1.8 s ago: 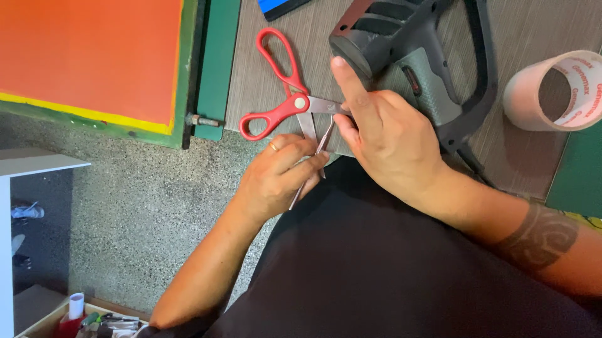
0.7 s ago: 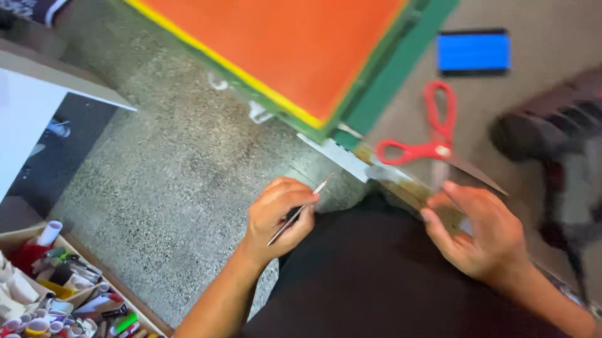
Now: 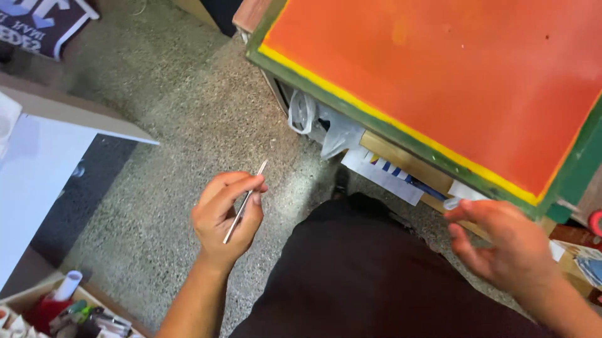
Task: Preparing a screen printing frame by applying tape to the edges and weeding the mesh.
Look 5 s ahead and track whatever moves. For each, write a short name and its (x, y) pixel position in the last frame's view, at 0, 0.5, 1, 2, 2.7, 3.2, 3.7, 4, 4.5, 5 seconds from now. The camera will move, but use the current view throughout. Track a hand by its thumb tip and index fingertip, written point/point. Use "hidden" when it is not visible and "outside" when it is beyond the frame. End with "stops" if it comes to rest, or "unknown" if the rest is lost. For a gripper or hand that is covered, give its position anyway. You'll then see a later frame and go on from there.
thin metal weeding pick: (245, 203) (291, 64) (352, 15) (355, 9) (360, 6) (360, 8) (364, 8) (367, 23) (353, 6) (354, 20)
left hand: (257, 193)/(262, 181) (290, 67)/(300, 54) (353, 15)/(357, 13) (363, 8)/(363, 4) (363, 2)/(366, 4) (364, 3)/(366, 5) (366, 1)/(370, 6) (368, 26)/(373, 24) (358, 7)/(358, 12) (358, 22)/(357, 25)
right hand: (453, 230)/(457, 208) (410, 79)/(411, 41) (394, 9)/outside (379, 3)/outside (370, 3)/outside (369, 5)/outside (367, 11)/outside (365, 6)/outside outside outside

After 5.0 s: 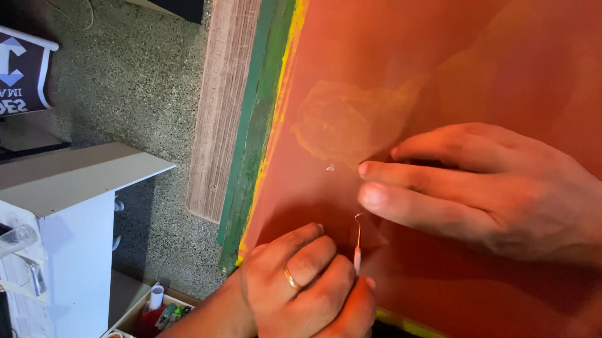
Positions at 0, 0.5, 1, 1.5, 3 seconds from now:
thin metal weeding pick: (357, 266) (351, 282) (348, 292) (340, 303) (347, 78)
left hand: (366, 286)/(365, 283) (360, 298)/(353, 300) (345, 321)/(361, 295) outside/(357, 302) (323, 78)/(371, 52)
right hand: (410, 197)/(375, 187) (419, 190)/(379, 189) (409, 164)/(346, 185) (394, 192)/(350, 183) outside

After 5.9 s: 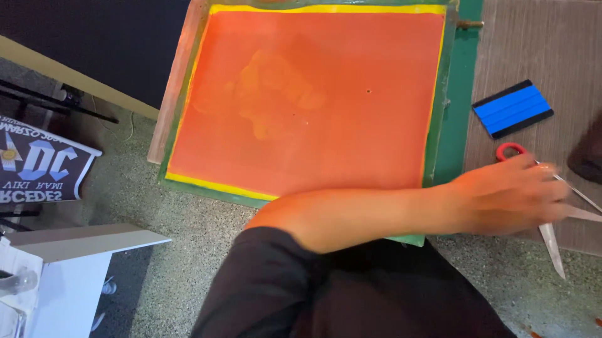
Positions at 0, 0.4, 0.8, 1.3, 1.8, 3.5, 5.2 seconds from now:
thin metal weeding pick: (572, 188) (563, 204) stops
orange mesh screen printing frame: (312, 108) (312, 108) (312, 108) (312, 108) (314, 110) (413, 146) (257, 101)
left hand: (527, 199)/(543, 206) (317, 104)/(302, 76) (324, 114)/(317, 86) (228, 103)/(209, 74) (196, 102)/(181, 92) (133, 32)/(167, 39) unknown

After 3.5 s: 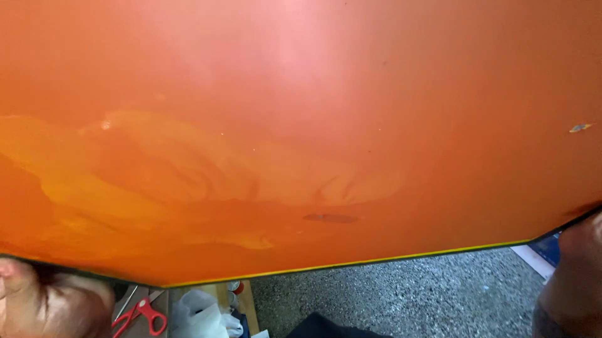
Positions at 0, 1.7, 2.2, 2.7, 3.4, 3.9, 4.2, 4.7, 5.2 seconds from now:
orange mesh screen printing frame: (301, 131) (172, 215) (190, 194) (213, 203) stops
roll of clear packing tape: hidden (435, 32) (435, 32) (438, 30) (454, 100) (437, 117) (461, 72) (473, 85) (482, 93)

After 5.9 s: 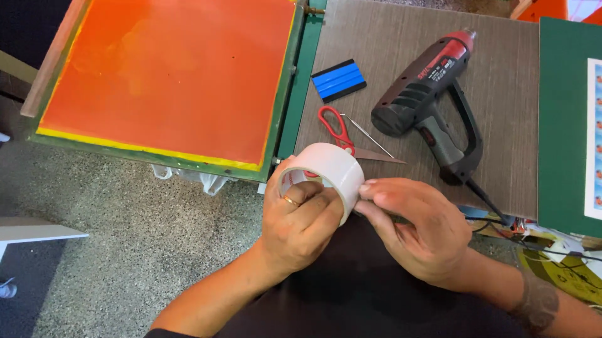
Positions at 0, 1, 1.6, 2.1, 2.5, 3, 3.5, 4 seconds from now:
roll of clear packing tape: (321, 183) (342, 181) (409, 171) (388, 179) (395, 175) (510, 141) (556, 146) (564, 151)
red-handled scissors: (343, 145) (343, 145) (343, 145) (343, 145) (343, 145) (333, 152) (324, 171) (461, 124)
left hand: (337, 203)/(336, 202) (350, 199)/(352, 201) (388, 189)/(389, 191) (377, 196)/(382, 194) (396, 222)/(394, 198) (311, 165)/(341, 137) (299, 171)/(319, 158) (432, 124)/(469, 108)
right hand: (356, 202)/(380, 198) (378, 205)/(415, 202) (420, 190)/(427, 186) (412, 188)/(412, 197) (418, 194)/(416, 192) (529, 148)/(535, 147) (548, 144)/(550, 149) (558, 142)/(563, 151)

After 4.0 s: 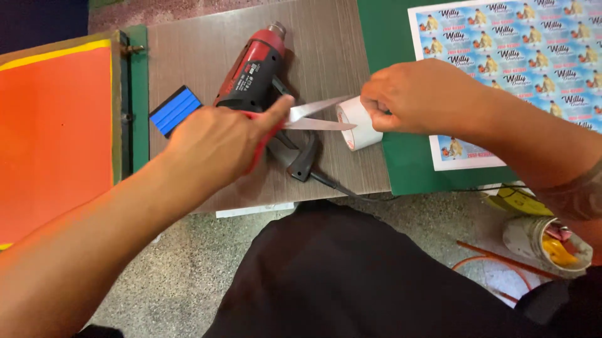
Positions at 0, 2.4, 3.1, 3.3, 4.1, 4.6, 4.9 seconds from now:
red-handled scissors: (280, 120) (101, 313) outside outside outside outside outside
left hand: (246, 132)/(276, 104) (162, 293)/(169, 290) outside outside outside outside outside
right hand: (382, 106)/(390, 113) (367, 140)/(367, 134) (8, 264)/(13, 259) outside outside/(5, 214) (25, 152)/(20, 130) (30, 148)/(22, 130)

